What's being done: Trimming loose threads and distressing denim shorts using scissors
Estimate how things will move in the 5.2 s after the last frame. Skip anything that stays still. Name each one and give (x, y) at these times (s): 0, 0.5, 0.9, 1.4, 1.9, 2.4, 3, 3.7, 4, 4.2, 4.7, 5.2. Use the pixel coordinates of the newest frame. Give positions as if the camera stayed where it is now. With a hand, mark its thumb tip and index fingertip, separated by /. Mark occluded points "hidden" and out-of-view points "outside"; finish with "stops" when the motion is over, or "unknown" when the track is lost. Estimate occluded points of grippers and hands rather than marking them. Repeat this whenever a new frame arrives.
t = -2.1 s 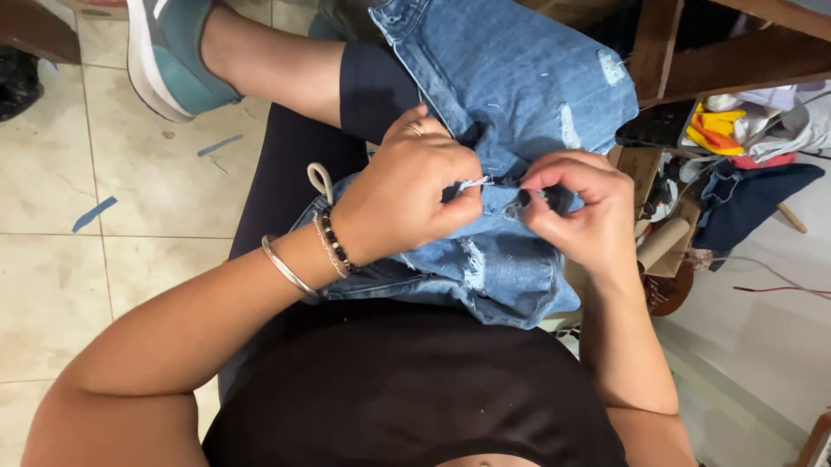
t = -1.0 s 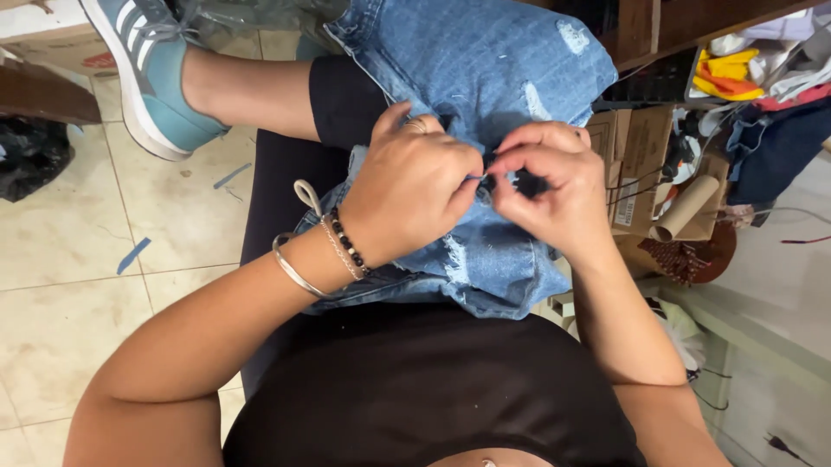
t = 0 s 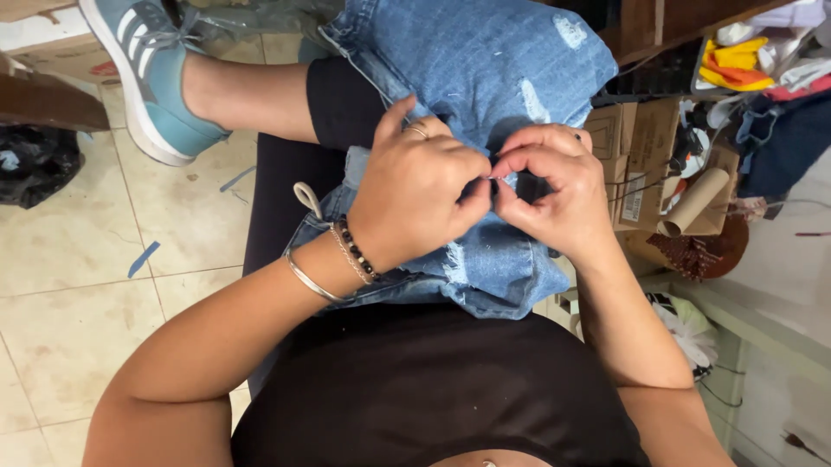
blue distressed denim shorts: (478, 158) (479, 158) (478, 160) (479, 160) (480, 159) (473, 163) (465, 167) (461, 170) (458, 169) (458, 169) (458, 168) (438, 175)
left hand: (484, 181)/(474, 183) (478, 177)/(463, 187) (455, 173)/(446, 179) (460, 163)/(453, 178) (464, 167)/(454, 180) (468, 183)/(465, 183) (459, 180)/(457, 186) (457, 176)/(439, 174) (450, 170)/(451, 166) (448, 171)/(449, 171) (453, 175)/(448, 164) (424, 186)/(416, 165)
right hand: (497, 182)/(496, 178) (501, 184)/(497, 180) (497, 188)/(492, 171) (496, 184)/(493, 179) (498, 184)/(495, 178) (487, 171)/(486, 172) (472, 161)/(476, 165) (475, 145)/(479, 141) (472, 162)/(465, 152) (484, 145)/(483, 140) (459, 161)/(457, 153) (441, 160)/(443, 160)

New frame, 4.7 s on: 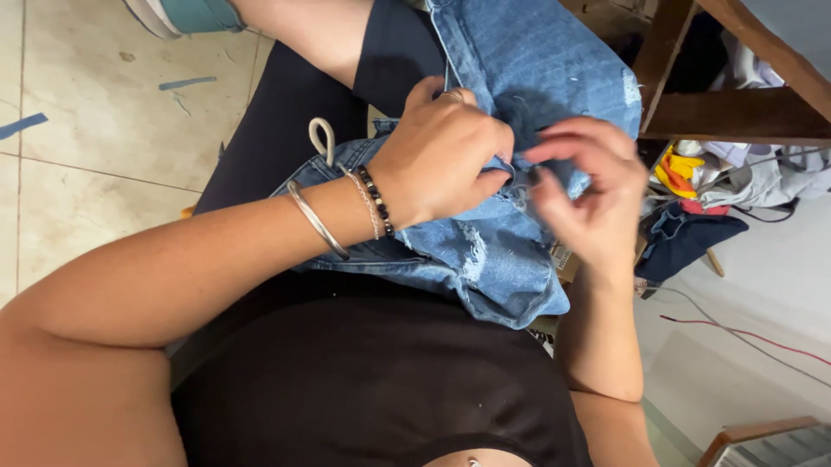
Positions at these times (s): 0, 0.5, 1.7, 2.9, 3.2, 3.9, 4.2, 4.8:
blue distressed denim shorts: (513, 173) (504, 173) (501, 170) (529, 169) (524, 168) (527, 169) (529, 170) (528, 176)
left hand: (505, 177)/(504, 165) (485, 177)/(483, 155) (479, 166)/(476, 153) (523, 170)/(503, 168) (518, 149)/(506, 151) (521, 174)/(516, 164) (518, 162)/(510, 158) (504, 146)/(506, 147)
right hand: (538, 167)/(534, 159) (516, 159)/(516, 160) (557, 131)/(551, 132) (537, 175)/(544, 171) (524, 183)/(535, 184) (524, 177)/(536, 173) (534, 181)/(545, 167) outside

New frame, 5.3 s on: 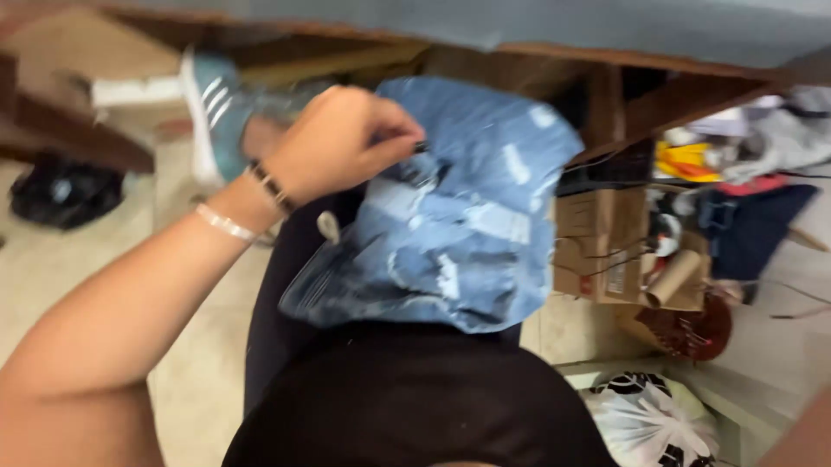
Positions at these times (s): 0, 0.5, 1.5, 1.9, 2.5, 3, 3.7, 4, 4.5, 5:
metal scissors: hidden hidden (482, 201) (480, 198) (555, 182) (490, 189) (485, 193) (475, 183) (434, 220) (460, 191)
left hand: (413, 141)/(416, 145) (439, 167)/(420, 180) (442, 174)/(438, 174) (442, 165)/(437, 167) (456, 175)/(453, 197) (420, 224)/(420, 198) (410, 232)/(419, 215) (427, 232)/(438, 208) (420, 216)/(412, 213) (417, 230)/(420, 206)

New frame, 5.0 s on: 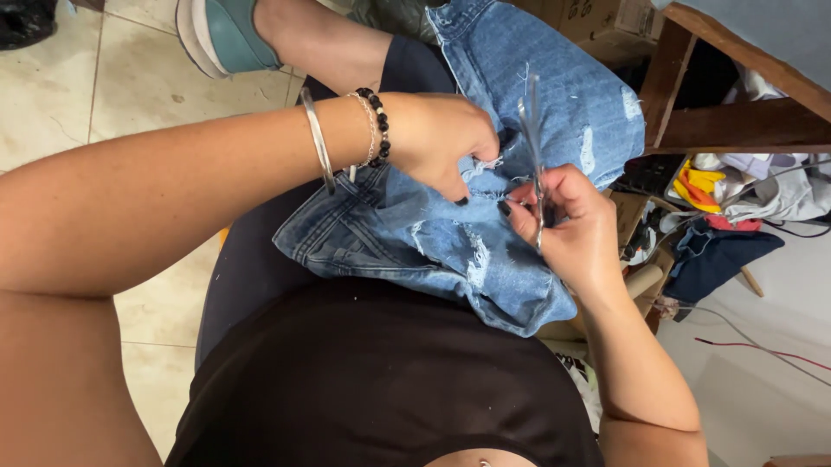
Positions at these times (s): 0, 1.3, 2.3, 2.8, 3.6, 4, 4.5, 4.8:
blue distressed denim shorts: (491, 182) (492, 187) (492, 182) (493, 182) (508, 180) (497, 177) (567, 202) (541, 208)
metal scissors: (536, 169) (559, 144) (519, 170) (555, 168) (597, 149) (539, 150) (746, 202) (540, 291)
left hand: (466, 196)/(473, 167) (488, 204)/(492, 189) (468, 196)/(486, 144) (465, 146)/(447, 149) (467, 192)/(470, 164) (462, 178)/(463, 155) (569, 144)/(553, 178) (523, 230)/(530, 228)
right hand: (503, 205)/(527, 199) (511, 204)/(536, 188) (492, 212)/(515, 188) (521, 219)/(551, 192) (555, 209)/(574, 184) (526, 213)/(551, 188) (666, 235)/(701, 229) (582, 289)/(594, 299)

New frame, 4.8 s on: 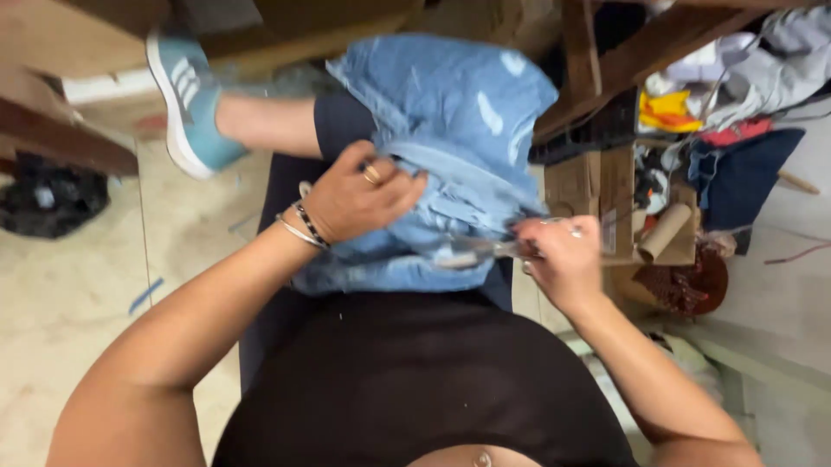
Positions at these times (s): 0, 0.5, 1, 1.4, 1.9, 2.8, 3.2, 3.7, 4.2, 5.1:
blue distressed denim shorts: (448, 169) (432, 162) (437, 164) (441, 165) (437, 170) (428, 161) (422, 163) (425, 165) (430, 162) (423, 156)
metal scissors: (500, 246) (503, 199) (505, 182) (508, 183) (493, 194) (463, 180) (470, 189) (485, 200) (521, 211) hidden
left hand: (417, 183)/(427, 182) (437, 201)/(432, 215) (423, 177)/(430, 185) (421, 171)/(426, 164) (405, 174)/(406, 170) (438, 181)/(423, 164) (417, 171)/(414, 159) (419, 180)/(398, 156) (394, 207)/(353, 163) (400, 191)/(423, 184)
right hand: (538, 232)/(546, 235) (478, 208)/(491, 205) (467, 201)/(481, 195) (469, 206)/(486, 195) (478, 206)/(488, 200) (456, 193)/(471, 174) (470, 199)/(477, 186) (481, 208)/(491, 193) (499, 218)/(528, 195) unknown

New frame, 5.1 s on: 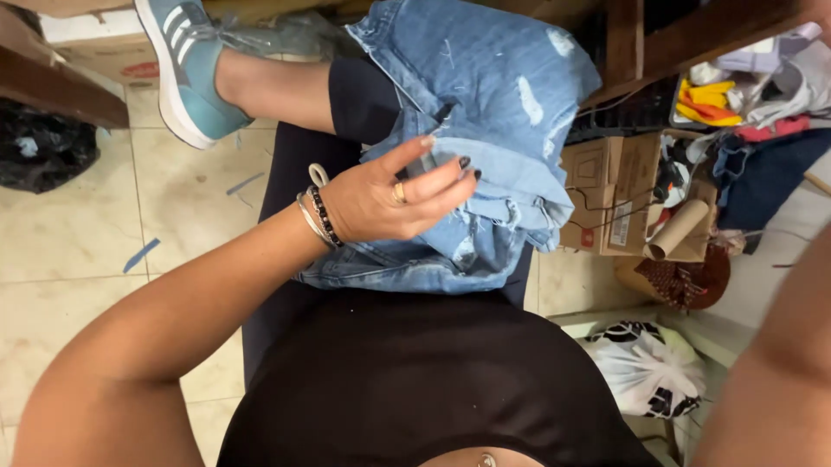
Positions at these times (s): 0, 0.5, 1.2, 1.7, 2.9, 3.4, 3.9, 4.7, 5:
blue distressed denim shorts: (470, 149) (488, 154) (488, 159) (481, 157) (478, 168) (466, 165) (466, 167) (462, 167) (460, 168)
left hand: (443, 187)/(466, 180) (458, 190)/(466, 183) (467, 142)/(467, 154) (477, 131)/(480, 138) (428, 212)/(442, 204) (470, 203)/(460, 202) (443, 190)/(443, 192) (440, 205)/(439, 199) (443, 201)/(441, 198)

